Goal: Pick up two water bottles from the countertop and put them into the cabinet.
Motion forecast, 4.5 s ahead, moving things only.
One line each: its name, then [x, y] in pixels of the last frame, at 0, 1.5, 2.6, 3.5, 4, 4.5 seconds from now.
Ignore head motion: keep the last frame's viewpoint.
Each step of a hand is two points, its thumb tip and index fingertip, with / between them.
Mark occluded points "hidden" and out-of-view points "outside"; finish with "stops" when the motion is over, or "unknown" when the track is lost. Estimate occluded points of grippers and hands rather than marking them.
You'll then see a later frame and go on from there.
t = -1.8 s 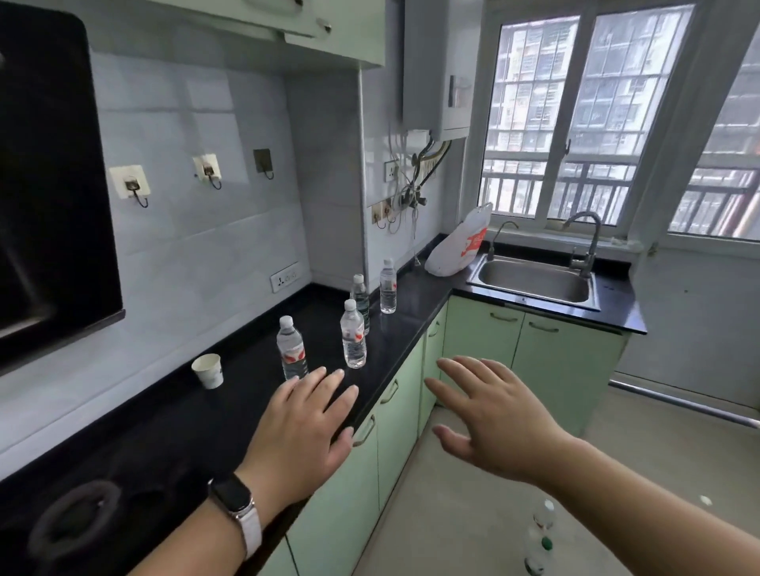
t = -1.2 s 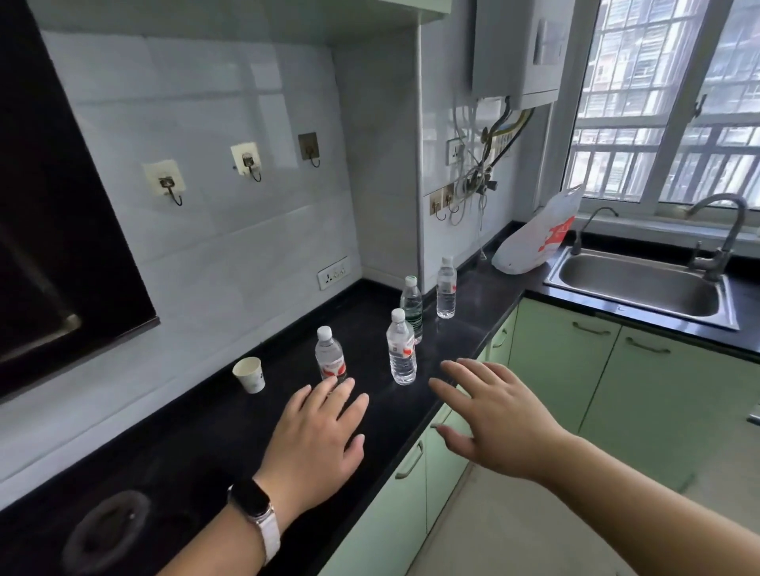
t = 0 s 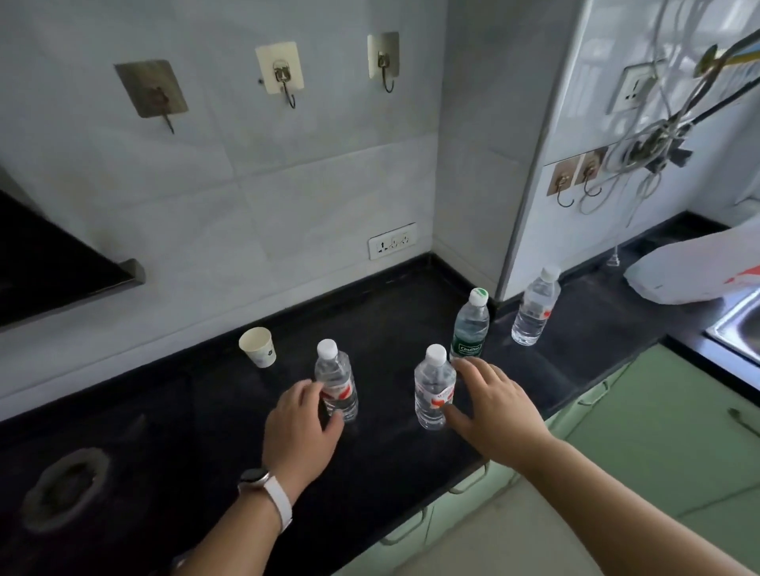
clear water bottle with white cap and red-white label: [336, 382] [330, 411] outside hidden hidden hidden
clear water bottle with white cap and red-white label: [433, 387] [399, 383] outside hidden hidden hidden
left hand: [339, 413]/[323, 388] [357, 404]/[316, 392] outside unknown
right hand: [441, 402]/[452, 358] [400, 398]/[389, 359] outside unknown

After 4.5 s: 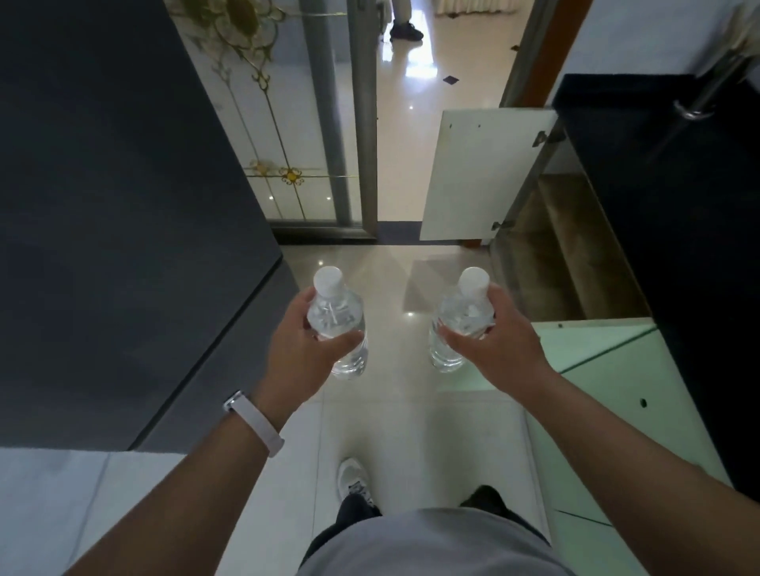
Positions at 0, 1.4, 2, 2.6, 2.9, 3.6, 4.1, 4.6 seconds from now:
clear water bottle with white cap and red-white label: [338, 321] [493, 121] [510, 104] [533, 113] [551, 149] [537, 230] [561, 217] [587, 223]
clear water bottle with white cap and red-white label: [461, 319] [539, 158] [551, 145] [561, 148] [565, 190] [551, 258] [573, 255] [596, 251]
left hand: [360, 336]/[330, 294] [499, 142]/[489, 122] [509, 126]/[522, 111] [526, 134]/[542, 122] [542, 169]/[554, 160] [532, 242]/[546, 230] [560, 229]/[576, 214] [587, 232]/[605, 218]
right hand: [436, 331]/[466, 289] [519, 159]/[549, 154] [537, 143]/[572, 148] [552, 145]/[579, 158] [557, 185]/[579, 201] [544, 253]/[567, 261] [568, 251]/[591, 257] [593, 244]/[615, 251]

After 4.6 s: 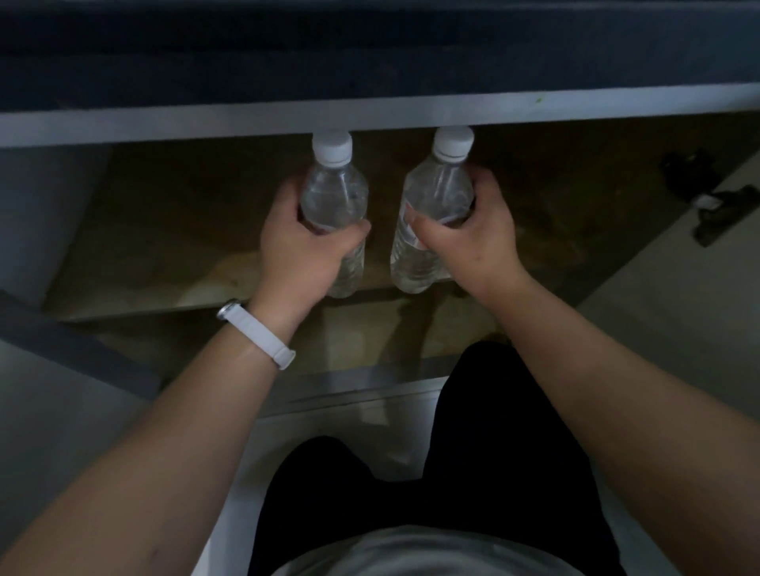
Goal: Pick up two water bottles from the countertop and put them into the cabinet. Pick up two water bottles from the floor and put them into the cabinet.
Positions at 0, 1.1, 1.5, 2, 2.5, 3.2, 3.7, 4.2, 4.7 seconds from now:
clear water bottle with white cap and red-white label: [335, 214] [328, 169] [325, 153] [329, 158] [329, 158] hidden hidden hidden hidden
clear water bottle with white cap and red-white label: [431, 213] [406, 170] [399, 148] [397, 153] [397, 153] hidden hidden hidden hidden
left hand: [367, 221]/[324, 170] [356, 203]/[324, 170] [351, 187]/[319, 149] [351, 212]/[317, 176] [366, 275]/[351, 231] [534, 309]/[451, 195] unknown
right hand: [408, 216]/[450, 171] [381, 206]/[409, 173] [379, 180]/[408, 148] [386, 189]/[418, 150] [425, 235]/[432, 189] outside/[684, 116] unknown

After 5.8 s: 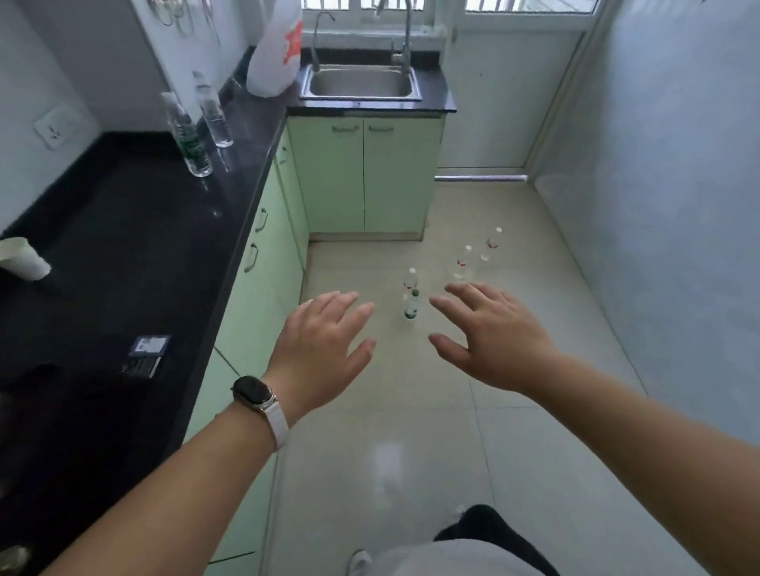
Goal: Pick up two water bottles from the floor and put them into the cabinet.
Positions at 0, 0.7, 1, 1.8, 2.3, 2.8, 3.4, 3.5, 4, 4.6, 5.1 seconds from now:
water bottle with green cap and green-white label: [412, 305] [412, 305] [412, 305] [412, 305] [412, 305] [412, 305] [412, 305] [412, 305] [412, 305] [414, 304] [428, 270]
clear water bottle with white cap and red-white barcode label: [410, 281] [410, 281] [410, 281] [410, 281] [410, 281] [410, 281] [410, 281] [410, 281] [410, 281] [412, 282] [430, 250]
left hand: [366, 340]/[359, 314] [491, 225]/[474, 214] [516, 195]/[501, 187] [482, 141]/[473, 141] [456, 143]/[445, 145] [464, 166]/[450, 168] [433, 256]/[422, 257] [429, 269]/[418, 272] [423, 300]/[406, 301] [420, 298]/[414, 293] [437, 263]/[428, 257]
right hand: [434, 336]/[439, 306] [541, 218]/[535, 211] [560, 191]/[553, 186] [520, 132]/[518, 130] [484, 135]/[478, 136] [474, 160]/[465, 163] [444, 236]/[436, 234] [440, 250]/[433, 247] [417, 282]/[412, 269] [415, 282]/[411, 273] [433, 249]/[427, 240]

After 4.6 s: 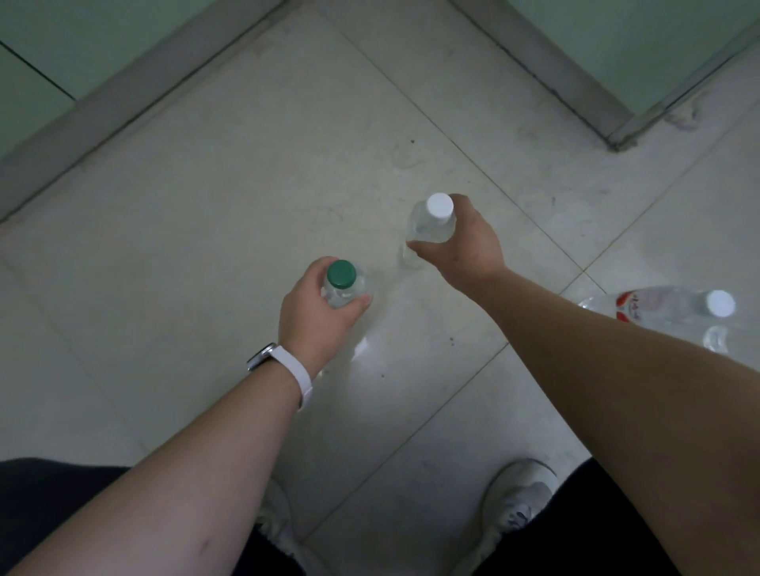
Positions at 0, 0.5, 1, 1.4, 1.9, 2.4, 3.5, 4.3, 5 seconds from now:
water bottle with green cap and green-white label: [343, 291] [50, 302] hidden hidden hidden hidden hidden hidden hidden
clear water bottle with white cap and red-white barcode label: [427, 229] [458, 132] hidden hidden hidden hidden hidden hidden hidden
left hand: [367, 298]/[348, 271] [190, 361]/outside unknown
right hand: [413, 241]/[441, 206] [374, 174]/[493, 54] unknown

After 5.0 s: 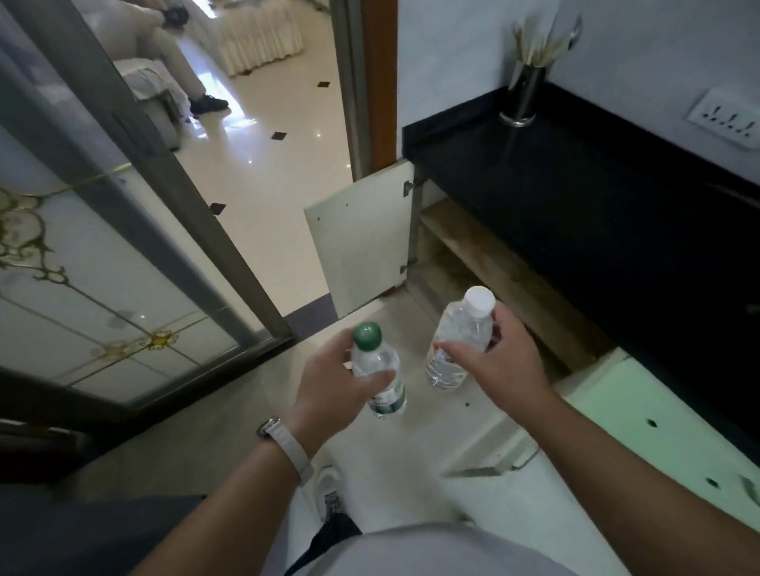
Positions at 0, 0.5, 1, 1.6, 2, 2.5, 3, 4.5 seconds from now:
water bottle with green cap and green-white label: [378, 369] [346, 292] [389, 240] [443, 207] [453, 209] [453, 239] [459, 282] [486, 234]
clear water bottle with white cap and red-white barcode label: [460, 338] [413, 297] [455, 253] [499, 231] [496, 239] [485, 276] [485, 308] [508, 255]
left hand: [390, 375]/[380, 343] [359, 300]/[354, 272] [399, 250]/[398, 225] [448, 215]/[453, 193] [453, 221]/[463, 200] [453, 251]/[464, 235] [461, 292]/[467, 278] [485, 243]/[491, 221]
right hand: [441, 349]/[466, 309] [398, 301]/[425, 280] [438, 253]/[466, 240] [482, 227]/[518, 219] [484, 233]/[521, 232] [475, 267]/[508, 275] [477, 303]/[502, 304] [492, 261]/[514, 256]

